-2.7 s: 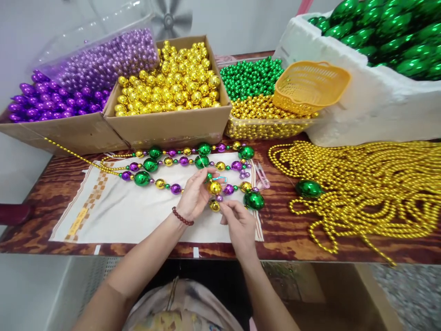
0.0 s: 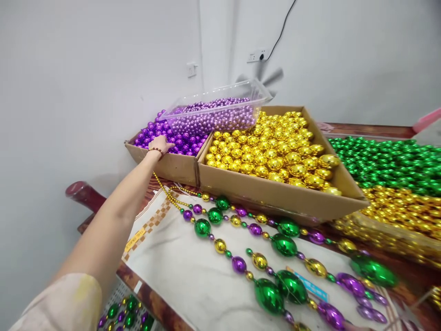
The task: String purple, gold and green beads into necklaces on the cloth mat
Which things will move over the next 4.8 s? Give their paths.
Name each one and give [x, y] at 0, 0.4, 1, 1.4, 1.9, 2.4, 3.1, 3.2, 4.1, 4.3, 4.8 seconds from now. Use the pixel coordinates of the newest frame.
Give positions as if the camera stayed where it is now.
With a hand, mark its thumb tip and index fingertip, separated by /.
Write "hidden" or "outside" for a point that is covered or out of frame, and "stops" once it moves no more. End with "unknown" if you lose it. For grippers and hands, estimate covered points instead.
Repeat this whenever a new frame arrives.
large purple oval bead: hidden [215, 183] [264, 245] [264, 243] [265, 244] [262, 244] [269, 253] [276, 259] outside outside outside
long beading needle: hidden hidden [285, 306] [279, 307] [277, 302] [279, 308] [280, 302] [281, 300] outside outside outside
left hand: [177, 142]/[169, 143] [212, 181]/[215, 174] [259, 236]/[264, 239] [255, 233]/[263, 240] [256, 235]/[261, 240] [253, 232]/[263, 242] [265, 243]/[264, 245] [273, 253]/[269, 249] [398, 323]/outside [394, 312]/[380, 316] [387, 301]/[367, 295]

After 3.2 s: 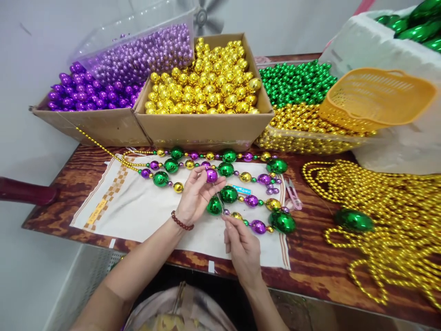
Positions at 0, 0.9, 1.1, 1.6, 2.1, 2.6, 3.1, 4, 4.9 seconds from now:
large purple oval bead: [212, 175] [248, 233] [252, 235] [249, 234] [248, 234] [253, 229] [251, 228] [259, 231] [234, 222]
long beading needle: [220, 201] [249, 215] [256, 217] [252, 216] [248, 214] [255, 211] [252, 210] [260, 213] [226, 202]
left hand: [209, 171]/[207, 170] [285, 187]/[282, 193] [285, 182]/[279, 188] [283, 178]/[275, 180] [276, 174]/[272, 176] [264, 177]/[264, 174] [253, 166]/[253, 169] [301, 123]/[302, 123] [218, 169]/[220, 172]
right hand: [228, 222]/[220, 218] [250, 244]/[239, 244] [250, 244]/[239, 243] [247, 242]/[238, 242] [250, 244]/[242, 245] [252, 242]/[245, 241] [253, 240]/[245, 241] [262, 242]/[250, 243] [239, 239]/[233, 236]

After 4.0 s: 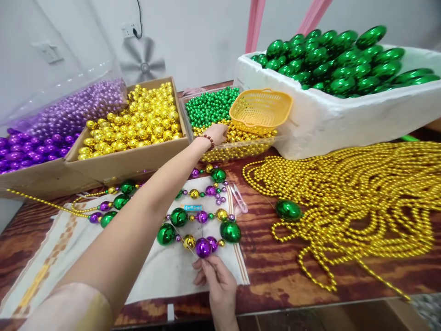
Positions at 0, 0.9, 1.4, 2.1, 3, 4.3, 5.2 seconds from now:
large purple oval bead: [203, 247] [174, 245] [176, 238] [170, 234] hidden [146, 214] [144, 213]
long beading needle: [203, 228] [162, 228] [167, 224] [166, 213] [193, 181] [245, 239] [187, 253]
small gold bead: hidden [157, 198] [160, 202] [174, 220] hidden hidden hidden
left hand: [222, 137]/[224, 137] [147, 197]/[148, 200] [151, 205]/[156, 200] [160, 219]/[169, 217] [163, 204]/[164, 211] [141, 204]/[145, 210] [230, 190]/[226, 179]
right hand: [204, 260]/[198, 264] [173, 266]/[170, 264] [175, 256]/[174, 254] [165, 247]/[169, 249] [174, 189]/[183, 191] [213, 238]/[217, 233] [201, 262]/[193, 259]

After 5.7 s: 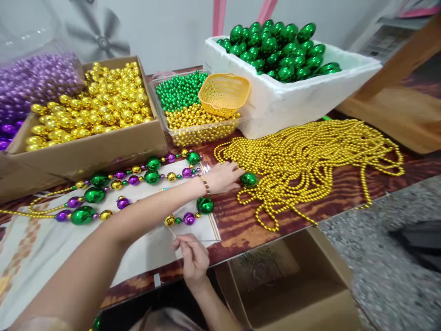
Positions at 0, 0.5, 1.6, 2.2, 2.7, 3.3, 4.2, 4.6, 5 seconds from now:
large green oval bead: [249, 180] [220, 158] [106, 191] [102, 198] [95, 204] [114, 209] [160, 233] [161, 234] [159, 223]
long beading needle: [173, 234] hidden [128, 224] [130, 219] [124, 220] [125, 223] [161, 214] [159, 210] [156, 207]
left hand: [236, 186]/[241, 173] [225, 167]/[225, 151] [79, 188]/[99, 185] [77, 200]/[87, 187] [68, 208]/[82, 192] [92, 215]/[107, 196] [175, 182]/[178, 183] [194, 179]/[194, 180] [152, 170]/[159, 169]
right hand: [183, 242]/[174, 240] [178, 238]/[175, 229] [137, 242]/[136, 239] [136, 232]/[135, 232] [131, 232]/[131, 234] [126, 232]/[130, 227] [158, 241]/[154, 251] [160, 242]/[157, 251] [156, 237]/[154, 245]

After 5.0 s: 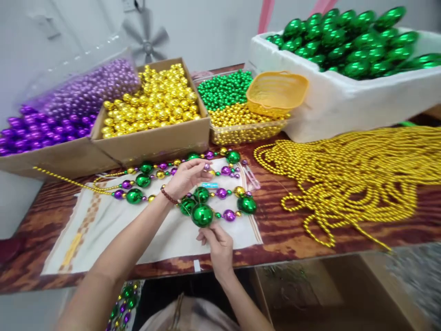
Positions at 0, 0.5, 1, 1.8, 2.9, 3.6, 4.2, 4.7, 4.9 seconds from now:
large green oval bead: [203, 215] [190, 209] [190, 211] [164, 171] hidden hidden [159, 182] stops
long beading needle: [203, 200] [181, 193] [179, 194] hidden [208, 149] [236, 126] [202, 153] [206, 160] [190, 170]
small lilac bead: [207, 166] [164, 172] [161, 175] hidden hidden hidden hidden hidden hidden
purple, gold and green necklace strand: [135, 196] [135, 196] [135, 196] [135, 196] [125, 196] [117, 199] [110, 200] [108, 196] [92, 198]
left hand: [208, 164]/[211, 164] [163, 169]/[168, 167] [157, 169]/[164, 171] [180, 149]/[184, 158] [175, 174]/[178, 172] [162, 173]/[165, 173] [201, 187]/[204, 190] [177, 182]/[178, 188] [152, 142]/[154, 143]
right hand: [203, 227]/[201, 235] [195, 222]/[196, 231] [195, 222]/[197, 231] [178, 180]/[180, 176] [201, 160]/[206, 166] [230, 148]/[232, 153] [200, 172]/[201, 177] [195, 183]/[194, 181] [186, 192]/[186, 192]

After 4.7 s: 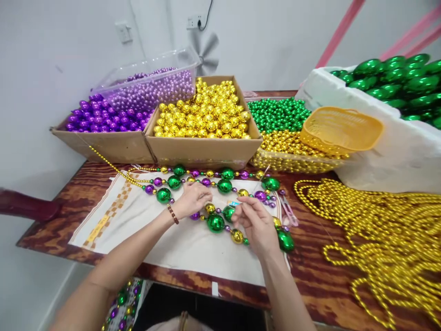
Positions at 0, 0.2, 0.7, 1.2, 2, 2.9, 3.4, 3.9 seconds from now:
large gold oval bead: hidden hidden hidden [197, 154] [193, 173] [191, 175] [192, 176] [200, 187]
long beading needle: [258, 184] [235, 188] [222, 194] [218, 195] [211, 209] stops
left hand: [214, 195]/[213, 202] [201, 151]/[201, 151] [196, 129]/[193, 124] [192, 150]/[200, 147] [188, 167]/[197, 165] [185, 167]/[195, 167] [190, 171]/[197, 168] [200, 185]/[206, 178]
right hand: [241, 204]/[237, 200] [229, 210]/[225, 209] [221, 219]/[217, 213] [221, 220]/[218, 215] [219, 226]/[212, 223] [216, 226]/[210, 225] [216, 225]/[211, 225] [215, 221]/[209, 221]

